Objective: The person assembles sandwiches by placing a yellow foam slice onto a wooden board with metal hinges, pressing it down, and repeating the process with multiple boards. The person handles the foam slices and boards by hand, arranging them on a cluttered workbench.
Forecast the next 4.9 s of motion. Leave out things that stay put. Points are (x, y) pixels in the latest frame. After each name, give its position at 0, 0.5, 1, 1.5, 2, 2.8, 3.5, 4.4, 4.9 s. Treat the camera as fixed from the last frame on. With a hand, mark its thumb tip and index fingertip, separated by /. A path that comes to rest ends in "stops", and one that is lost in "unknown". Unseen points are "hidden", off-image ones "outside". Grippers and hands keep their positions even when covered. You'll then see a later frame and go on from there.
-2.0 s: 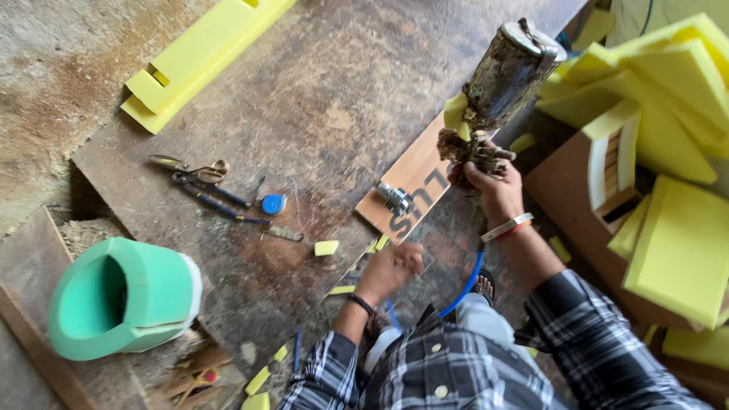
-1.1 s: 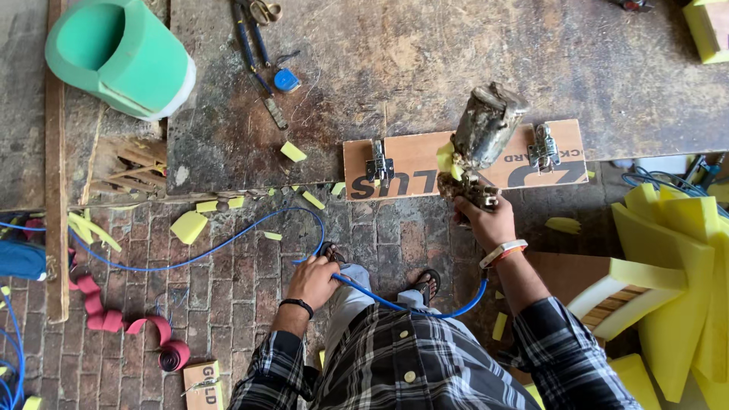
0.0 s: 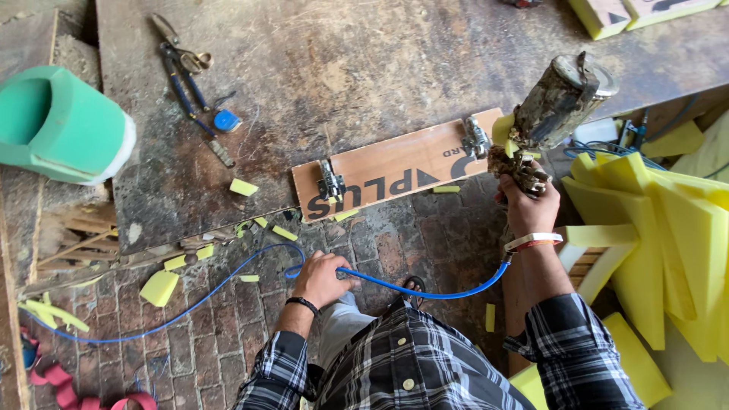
metal spray gun: (544, 125) (547, 171) (461, 155) (493, 162) (555, 172) (604, 180) (642, 144) (413, 174) (359, 171)
blue air hose: (376, 281) (398, 302) (364, 300) (380, 299) (400, 298) (418, 299) (428, 284) (333, 315) (274, 319)
left hand: (357, 285)/(346, 273) (379, 290)/(368, 282) (349, 294)/(337, 287) (366, 292)/(354, 282) (389, 294)/(377, 283) (400, 288)/(387, 279) (407, 277)/(391, 267) (319, 310)/(304, 302) (256, 308)/(243, 300)
right hand: (506, 174)/(511, 162) (514, 221)/(520, 204) (445, 214)/(448, 194) (469, 222)/(475, 196) (520, 229)/(534, 205) (553, 231)/(566, 212) (582, 197)/(595, 176) (403, 237)/(404, 215) (340, 233)/(354, 209)

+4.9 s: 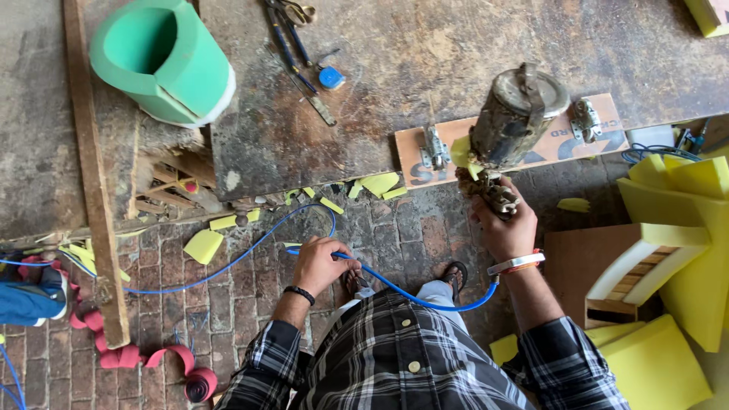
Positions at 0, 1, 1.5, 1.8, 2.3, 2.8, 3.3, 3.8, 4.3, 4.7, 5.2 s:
metal spray gun: (508, 137) (550, 179) (620, 178) (670, 156) (717, 164) outside (543, 98) (250, 116) (254, 120) (237, 111) (225, 108)
blue air hose: (382, 279) (387, 280) (418, 280) (433, 266) (451, 270) (453, 269) (247, 256) stops
left hand: (361, 267)/(346, 258) (373, 266)/(359, 253) (429, 260)/(415, 246) (454, 240)/(439, 227) (483, 241)/(467, 229) (487, 237)/(471, 227) (468, 211)/(468, 171) (264, 172)/(272, 171) (247, 172)/(242, 162) (246, 161)/(225, 144) (396, 83)/(367, 44)
right hand: (476, 198)/(490, 176) (503, 230)/(523, 212) (568, 230)/(581, 208) (604, 209)/(617, 188) (647, 215)/(662, 197) (685, 209)/(707, 195) (493, 162)/(518, 136) (343, 176)/(341, 163) (336, 145)/(338, 136) (388, 113)/(391, 105) (450, 26)/(452, 24)

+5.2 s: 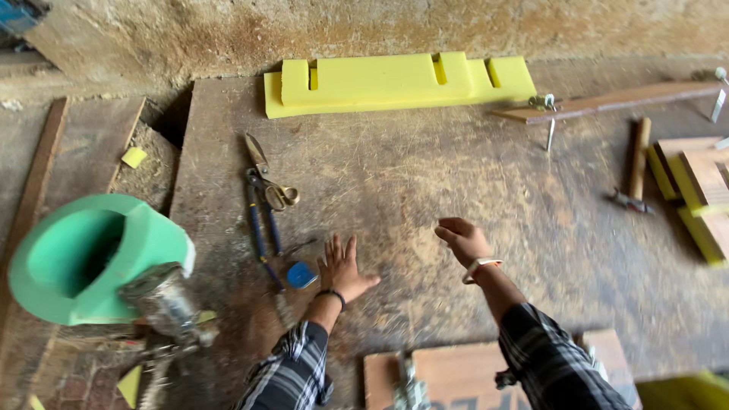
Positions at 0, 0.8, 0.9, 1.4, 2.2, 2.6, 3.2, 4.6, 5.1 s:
notched yellow foam slice: (376, 77) (381, 76) (381, 74) (466, 158) outside (530, 394) (524, 384) (518, 382) (502, 379)
left hand: (377, 282)/(350, 235) (392, 285)/(350, 233) (391, 286)/(349, 232) (385, 279)/(350, 231) (366, 406)/(365, 390) (369, 389)/(366, 370) (369, 387)/(358, 368) outside/(426, 380) outside/(487, 395)
right hand: (439, 231)/(441, 223) (409, 66)/(405, 81) (401, 64)/(395, 81) (506, 191)/(501, 199) outside outside/(567, 390) (558, 406)/(558, 380) (538, 405)/(546, 390) (538, 408)/(537, 409)

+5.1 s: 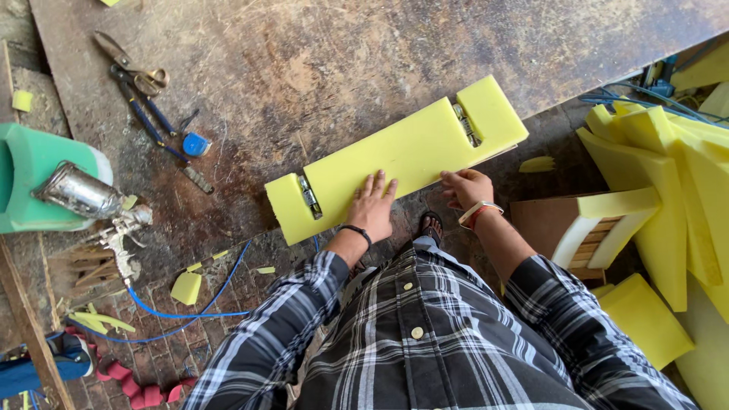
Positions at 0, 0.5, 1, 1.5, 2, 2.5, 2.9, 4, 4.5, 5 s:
notched yellow foam slice: (393, 157) (382, 166) (389, 171) (385, 173) (382, 175) (383, 175) (379, 170) (386, 156) (397, 154) (396, 157)
left hand: (381, 220)/(393, 179) (427, 153)/(415, 121) (432, 152)/(421, 117) (432, 153)/(420, 118) (436, 149)/(423, 113) (436, 149)/(423, 114) (436, 145)/(419, 111) (319, 189)/(283, 168) (334, 195)/(297, 168) (324, 208)/(296, 177)
right hand: (444, 175)/(448, 178) (514, 142)/(519, 138) (513, 149)/(515, 149) (509, 151)/(512, 151) (466, 120)/(469, 95) (470, 124)/(468, 98) (467, 114)/(468, 88) (391, 146)/(412, 96) (330, 191)/(330, 149) (311, 206)/(315, 158)

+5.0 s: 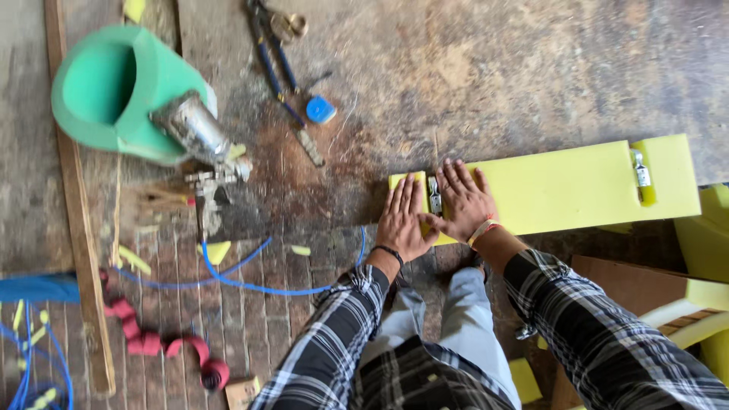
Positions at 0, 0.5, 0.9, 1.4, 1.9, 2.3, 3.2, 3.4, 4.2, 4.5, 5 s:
printed wooden board with hinges: hidden hidden hidden hidden hidden hidden hidden hidden (546, 179) (535, 155) (560, 147)
notched yellow foam slice: (544, 191) (546, 200) (549, 200) (552, 189) (537, 184) (535, 183) (538, 189) (537, 190) (557, 155) (555, 138) (557, 129)
left hand: (435, 220)/(414, 179) (438, 223)/(414, 179) (524, 247)/(529, 187) (506, 244)/(515, 179) (508, 239)/(514, 172) (456, 217)/(435, 176) (412, 220)/(380, 197) (406, 225)/(408, 232) (378, 177)/(397, 195) (441, 180)/(406, 145) (468, 166)/(461, 151)
right hand: (422, 214)/(440, 165) (554, 220)/(597, 170) (544, 230)/(573, 179) (593, 183)/(623, 133) (590, 172)/(617, 121) (559, 169)/(588, 122) (468, 250)/(469, 189) (472, 253)/(470, 190) (524, 174)/(517, 143) (515, 165)/(511, 145) (593, 144)/(594, 93)

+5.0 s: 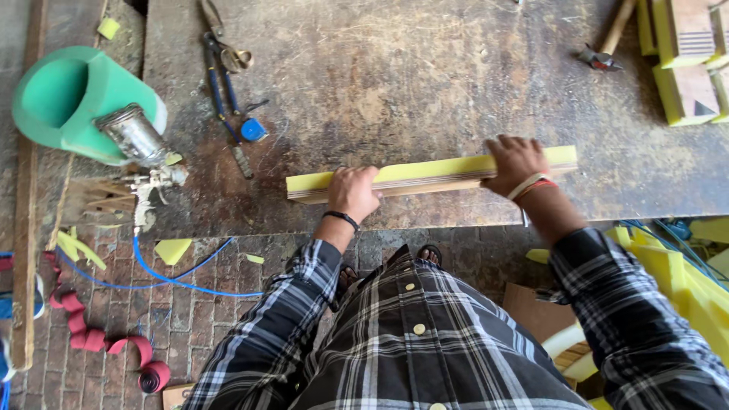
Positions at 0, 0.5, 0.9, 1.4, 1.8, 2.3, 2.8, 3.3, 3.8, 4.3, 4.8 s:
printed wooden board with hinges: (433, 184) (430, 185) (423, 190) (480, 180) (466, 183) (462, 191) outside outside outside stops
notched yellow foam slice: (433, 170) (430, 171) (424, 177) (480, 167) (465, 171) (474, 178) outside outside outside stops
left hand: (379, 193)/(374, 180) (379, 192)/(376, 170) (378, 197)/(374, 171) (427, 186)/(425, 161) (405, 181)/(412, 162) (419, 193)/(428, 163) (602, 177)/(621, 137) (561, 197)/(549, 177) (525, 198)/(505, 180) (492, 217)/(482, 200) (482, 144)/(473, 138)
right hand: (480, 185)/(480, 143) (491, 185)/(496, 156) (438, 195)/(446, 167) (503, 185)/(508, 159) (487, 183)/(484, 161) (470, 191)/(458, 173) outside/(720, 147) outside (673, 71)/(673, 57) (576, 61)/(575, 49) outside

